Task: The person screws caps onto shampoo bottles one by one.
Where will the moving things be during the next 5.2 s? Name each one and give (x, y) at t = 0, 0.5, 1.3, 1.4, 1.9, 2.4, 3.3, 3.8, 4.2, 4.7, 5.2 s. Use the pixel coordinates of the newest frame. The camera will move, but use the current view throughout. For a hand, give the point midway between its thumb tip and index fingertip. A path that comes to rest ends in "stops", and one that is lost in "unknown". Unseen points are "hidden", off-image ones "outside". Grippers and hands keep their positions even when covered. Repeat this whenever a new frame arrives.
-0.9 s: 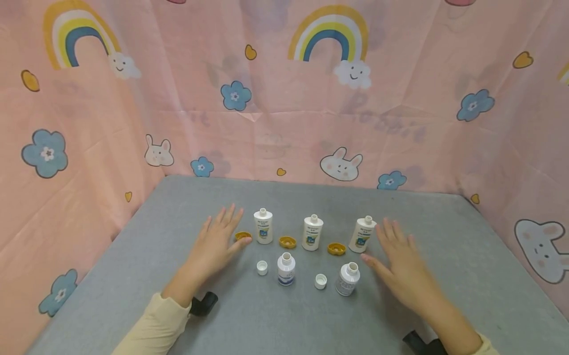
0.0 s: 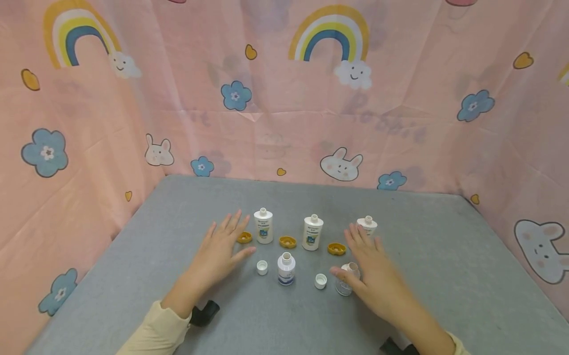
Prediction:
small round white bottle: (286, 269) (286, 269) (286, 269) (286, 269) (286, 269) (286, 269) (287, 269) (294, 245) (296, 234) (300, 235) (300, 239)
small white screw cap: (262, 267) (262, 267) (262, 267) (262, 267) (262, 267) (262, 266) (261, 265) (266, 239) (275, 221) stops
right hand: (344, 247) (326, 254) (303, 261) (302, 261) (296, 262) (291, 263) (292, 264) (298, 240) (300, 229) stops

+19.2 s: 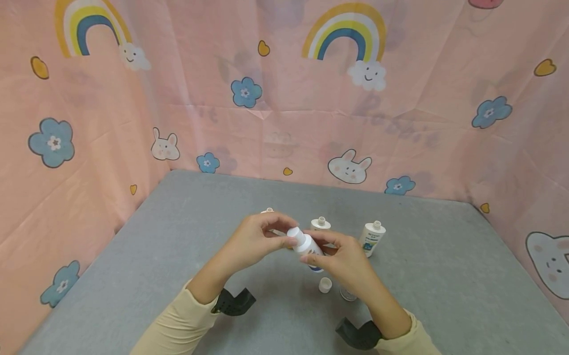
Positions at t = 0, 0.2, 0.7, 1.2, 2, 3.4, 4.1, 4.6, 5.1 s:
small round white bottle: (309, 252) (310, 252) (310, 252) (310, 252) (309, 252) (304, 263) (290, 260) (284, 264) (281, 269)
small white screw cap: (295, 235) (294, 235) (296, 234) (296, 234) (295, 234) (295, 240) (287, 242) (283, 247) (281, 252)
left hand: (307, 235) (307, 237) (308, 235) (308, 234) (307, 234) (308, 241) (300, 242) (296, 249) (294, 254)
right hand: (309, 244) (309, 244) (310, 243) (310, 243) (309, 244) (307, 253) (296, 251) (290, 256) (288, 261)

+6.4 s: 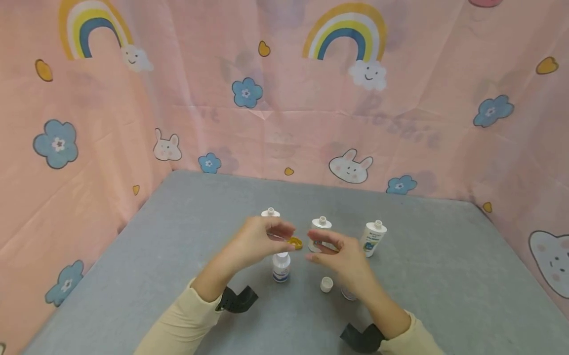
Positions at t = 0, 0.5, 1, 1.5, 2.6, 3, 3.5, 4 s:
small round white bottle: (349, 295) (349, 295) (349, 295) (349, 295) (356, 283) (357, 281) (357, 266) (343, 258)
small white screw cap: (326, 284) (326, 284) (326, 284) (326, 284) (328, 285) (330, 281) (331, 262) (321, 241)
left hand: (303, 239) (324, 246) (346, 263) (344, 271) (339, 287) (343, 281) (341, 261) (333, 243)
right hand: (315, 242) (352, 246) (367, 251) (369, 261) (359, 277) (361, 276) (361, 259) (345, 255)

